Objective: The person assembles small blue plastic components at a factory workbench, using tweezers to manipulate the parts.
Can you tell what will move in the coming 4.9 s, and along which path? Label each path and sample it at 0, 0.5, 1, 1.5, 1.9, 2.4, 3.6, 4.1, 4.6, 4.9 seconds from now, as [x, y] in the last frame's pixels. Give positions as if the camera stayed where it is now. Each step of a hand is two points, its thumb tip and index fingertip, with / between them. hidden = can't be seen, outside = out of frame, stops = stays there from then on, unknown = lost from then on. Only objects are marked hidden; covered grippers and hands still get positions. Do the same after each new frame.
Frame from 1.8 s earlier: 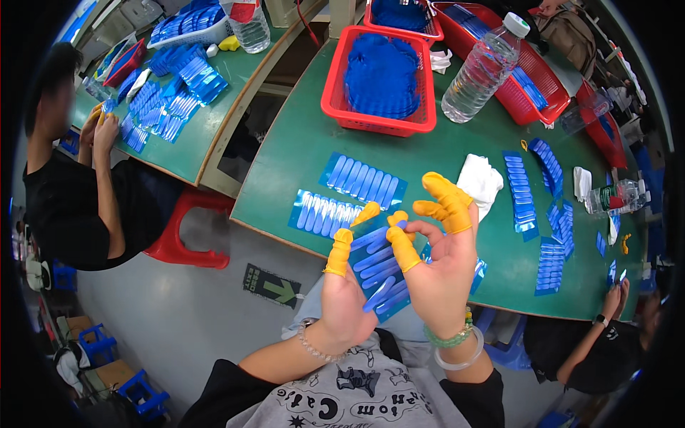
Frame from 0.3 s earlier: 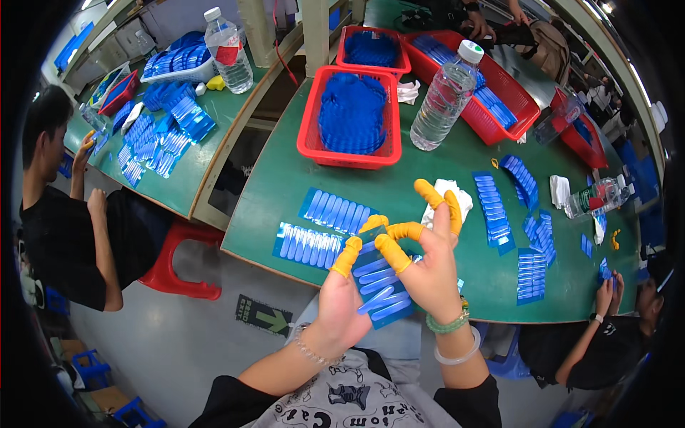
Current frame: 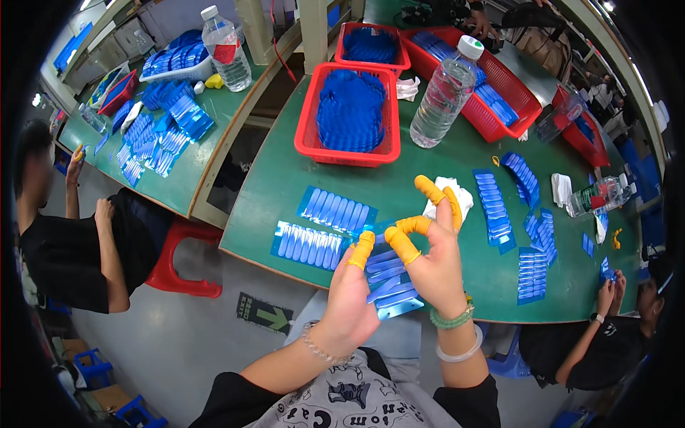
blue film sheet with oblong strips: [390, 273] [393, 265] [405, 256] [404, 253] [404, 251] [402, 252] stops
small blue oblong strip: hidden [450, 217] [409, 232] [402, 233] [403, 232] [403, 233] hidden hidden hidden hidden
small blue oblong strip: [383, 290] [387, 284] [399, 278] stops
left hand: [365, 238]/[390, 232] [366, 230]/[390, 226] [370, 238]/[398, 226] [374, 238]/[399, 229] [378, 239]/[399, 230] [381, 241]/[395, 233] [378, 245]/[390, 236] [380, 245]/[389, 234] [390, 238]/[398, 232] [385, 238]/[396, 232]
right hand: [390, 238]/[397, 235] [458, 222]/[482, 199] [432, 233]/[453, 202] [422, 235]/[442, 205] [420, 234]/[439, 206] [418, 237]/[436, 212] [416, 233]/[422, 203] [415, 232]/[421, 202] [413, 232]/[422, 202] [407, 234]/[415, 203]

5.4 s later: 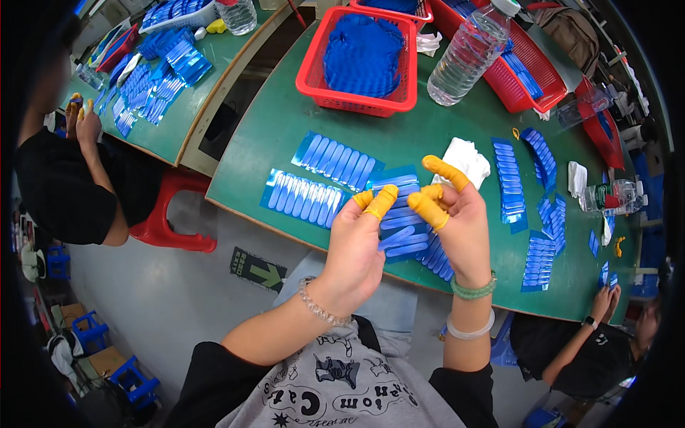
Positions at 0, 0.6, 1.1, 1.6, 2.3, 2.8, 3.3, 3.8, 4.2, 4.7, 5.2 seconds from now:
blue film sheet with oblong strips: [400, 214] [409, 216] [398, 207] [396, 205] [409, 198] [413, 203] [413, 203] [414, 195] [407, 197] [420, 203] [419, 203]
left hand: [391, 191]/[396, 190] [398, 204]/[373, 188] [387, 194]/[363, 182] [396, 207]/[364, 176] [408, 209]/[381, 175] [407, 206]/[380, 179] [407, 203]/[383, 181] [404, 199]/[381, 176] [400, 197]/[377, 177] [412, 207]/[386, 181] [409, 209]/[386, 182]
right hand: [419, 197]/[430, 162] [419, 196]/[430, 164] [428, 204]/[435, 179] [413, 201]/[419, 183] [433, 194]/[431, 189] [436, 195]/[434, 190] [434, 194]/[433, 190] [448, 197]/[446, 182] [474, 184]/[480, 160] [442, 195]/[447, 164] [436, 198]/[447, 163]

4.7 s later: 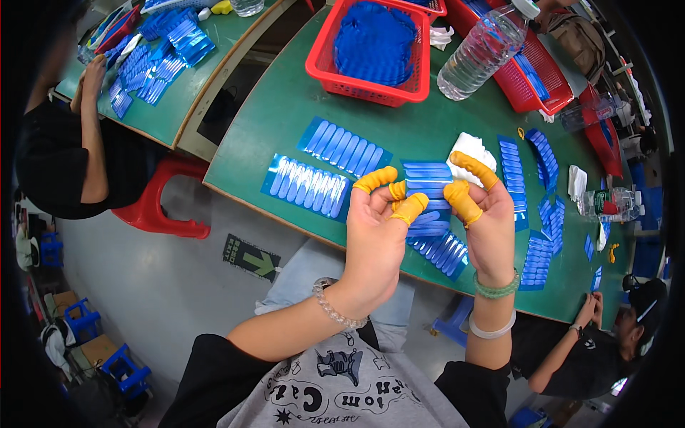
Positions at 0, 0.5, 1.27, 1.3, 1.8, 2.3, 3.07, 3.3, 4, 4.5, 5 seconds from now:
blue film sheet with oblong strips: [428, 197] [426, 197] [425, 200] [425, 199] [422, 190] [429, 189] [425, 189] [429, 194] [444, 183] [441, 167] [437, 159]
left hand: [420, 200]/[394, 172] [417, 202]/[394, 173] [418, 197]/[394, 169] [417, 195]/[394, 167] [411, 184]/[389, 164] [425, 198]/[394, 167] [418, 192]/[391, 170] [414, 190]/[398, 169] [440, 215]/[421, 164] [440, 205]/[436, 155] [429, 192]/[409, 143]
right hand: [451, 190]/[456, 158] [445, 192]/[456, 157] [434, 195]/[446, 156] [433, 193]/[444, 155] [446, 204]/[447, 176] [447, 197]/[454, 163] [445, 224]/[447, 210] [458, 207]/[455, 194] [472, 199]/[466, 190] [463, 191]/[448, 184] [485, 190]/[482, 175]

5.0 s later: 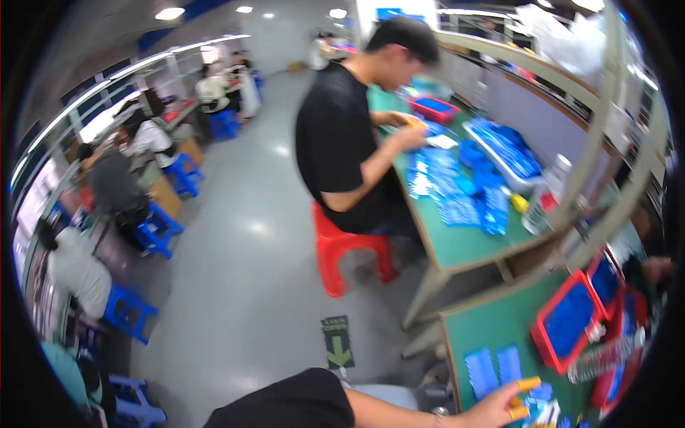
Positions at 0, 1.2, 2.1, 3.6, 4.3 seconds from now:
blue film sheet with oblong strips: [538, 400] [526, 413] [528, 414] [525, 408] [521, 413]
left hand: [524, 413]/[537, 384] [504, 425]/[527, 390] outside/[531, 400] [507, 424]/[520, 404] [509, 425]/[521, 400]
right hand: outside/[546, 422] [558, 414]/[564, 412] [551, 406]/[559, 404] [545, 408]/[554, 404] [544, 410]/[551, 405]

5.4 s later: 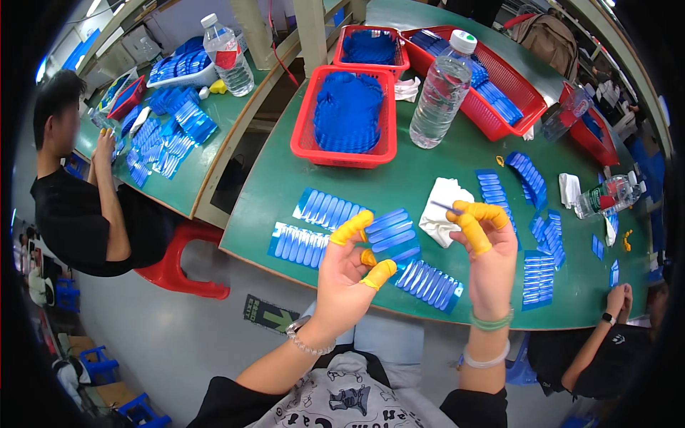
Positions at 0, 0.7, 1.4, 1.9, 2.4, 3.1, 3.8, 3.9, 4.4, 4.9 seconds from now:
blue film sheet with oblong strips: [393, 240] [403, 240] [403, 239] [402, 243] [401, 245] [368, 262] [312, 285] [312, 285] [315, 292] [318, 286]
small blue oblong strip: [445, 208] [409, 246] [404, 249] hidden hidden hidden hidden hidden hidden hidden
left hand: [392, 268]/[366, 219] [400, 274]/[395, 231] [397, 269]/[396, 236] [393, 274]/[391, 241] [396, 281]/[384, 237] [368, 293]/[326, 248] [311, 291]/[275, 252] [313, 304]/[277, 262] [318, 323]/[298, 286] [298, 281]/[270, 247]
right hand: [464, 219]/[464, 211] [433, 247]/[431, 241] [426, 249]/[426, 242] [449, 250]/[452, 227] [414, 264]/[426, 214] [379, 289]/[398, 235] [325, 291]/[328, 238] [320, 291]/[323, 237] [321, 314]/[319, 263] [347, 308]/[350, 256]

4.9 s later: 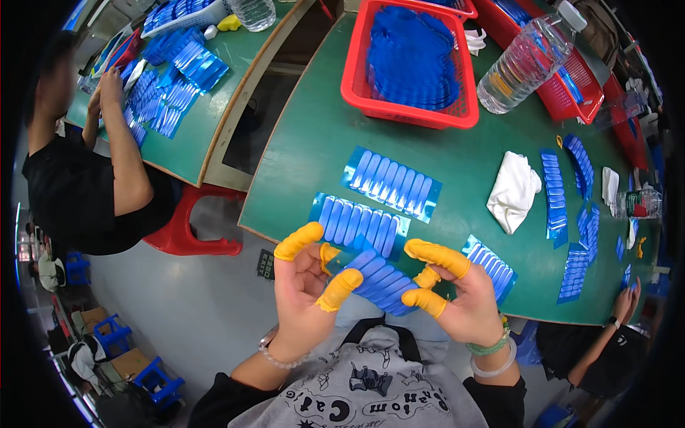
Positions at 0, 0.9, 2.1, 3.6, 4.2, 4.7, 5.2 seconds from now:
blue film sheet with oblong strips: [377, 280] [440, 318] hidden hidden hidden hidden hidden
blue film sheet with oblong strips: [554, 200] [554, 200] [553, 189] [536, 265] [512, 262] [490, 269] [485, 257]
left hand: [352, 274]/[314, 229] [411, 316]/[406, 275] [440, 261]/[448, 240] [526, 293]/[526, 243] [499, 297]/[500, 246] [480, 304]/[476, 244] [479, 291]/[473, 233]
right hand: [407, 304]/[416, 242] [461, 327]/[478, 285] [541, 206]/[574, 184] [516, 299]/[553, 267] [530, 286]/[542, 241] [501, 280]/[513, 232] [498, 266]/[507, 224]

